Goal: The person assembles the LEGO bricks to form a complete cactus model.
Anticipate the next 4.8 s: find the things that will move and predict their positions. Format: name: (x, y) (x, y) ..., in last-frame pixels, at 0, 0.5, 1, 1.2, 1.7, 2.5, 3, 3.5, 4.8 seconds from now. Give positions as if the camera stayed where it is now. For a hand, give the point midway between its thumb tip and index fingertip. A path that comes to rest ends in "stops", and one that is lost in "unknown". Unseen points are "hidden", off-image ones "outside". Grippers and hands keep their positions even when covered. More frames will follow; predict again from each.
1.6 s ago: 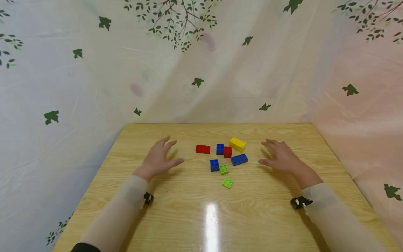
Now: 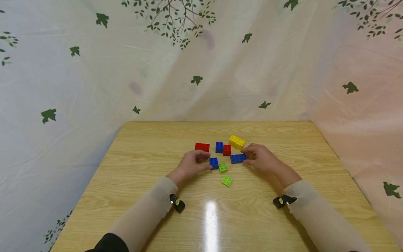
small blue square brick: (214, 163) (214, 164) (211, 168) (211, 174) (215, 185) (221, 195) (222, 195) (223, 199) (223, 199)
long blue brick: (239, 159) (238, 160) (239, 161) (238, 165) (234, 177) (233, 190) (231, 191) (229, 191) (228, 192)
left hand: (212, 161) (214, 164) (212, 169) (212, 174) (217, 186) (222, 195) stops
right hand: (243, 157) (240, 161) (241, 163) (240, 166) (235, 177) (234, 191) (232, 192) (229, 192) (226, 194)

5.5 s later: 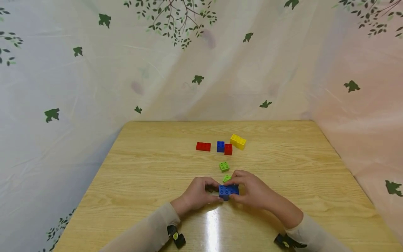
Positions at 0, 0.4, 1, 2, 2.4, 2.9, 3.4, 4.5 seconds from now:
right hand: (228, 192) (229, 181) (235, 164) (228, 162) stops

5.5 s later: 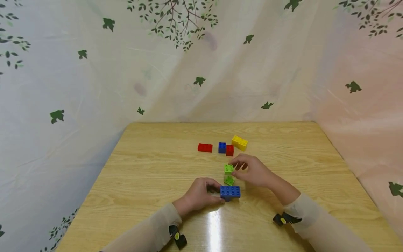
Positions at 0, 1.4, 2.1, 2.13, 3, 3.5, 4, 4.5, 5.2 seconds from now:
lime green square brick: (229, 169) (226, 184) (226, 188) stops
left hand: (225, 196) (225, 196) (225, 196) (225, 196) (226, 196) (225, 196) (225, 196) (226, 195) (218, 181)
right hand: (231, 170) (228, 185) (228, 189) (228, 189) (228, 190) stops

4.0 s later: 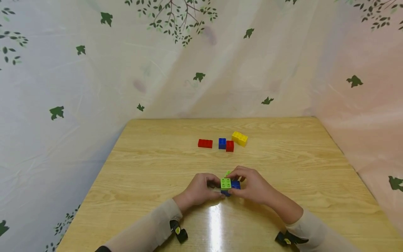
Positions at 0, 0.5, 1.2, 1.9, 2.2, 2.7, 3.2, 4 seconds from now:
left hand: (225, 191) (226, 190) (217, 177) (207, 144) stops

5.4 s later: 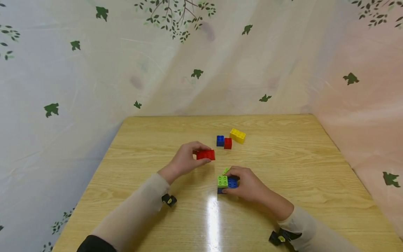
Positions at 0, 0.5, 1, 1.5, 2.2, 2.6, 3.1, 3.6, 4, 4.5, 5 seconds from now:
long flat red brick: (205, 155) (211, 165) (216, 172) (216, 175) stops
left hand: (211, 155) (217, 165) (222, 173) (223, 176) (224, 177) (224, 177) (223, 177) (223, 171) (216, 145) (218, 138) (222, 139)

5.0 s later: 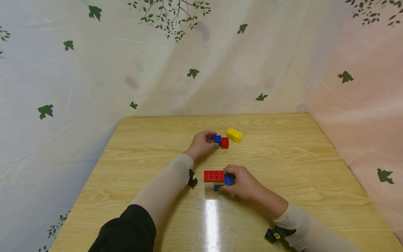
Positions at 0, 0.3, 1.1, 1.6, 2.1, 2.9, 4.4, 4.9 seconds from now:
small blue square brick: (217, 141) (217, 140) (215, 140) (208, 139) (205, 139) (203, 151) (202, 171) (202, 171)
left hand: (218, 139) (219, 140) (217, 140) (210, 139) (207, 139) (206, 151) (206, 172) (206, 172)

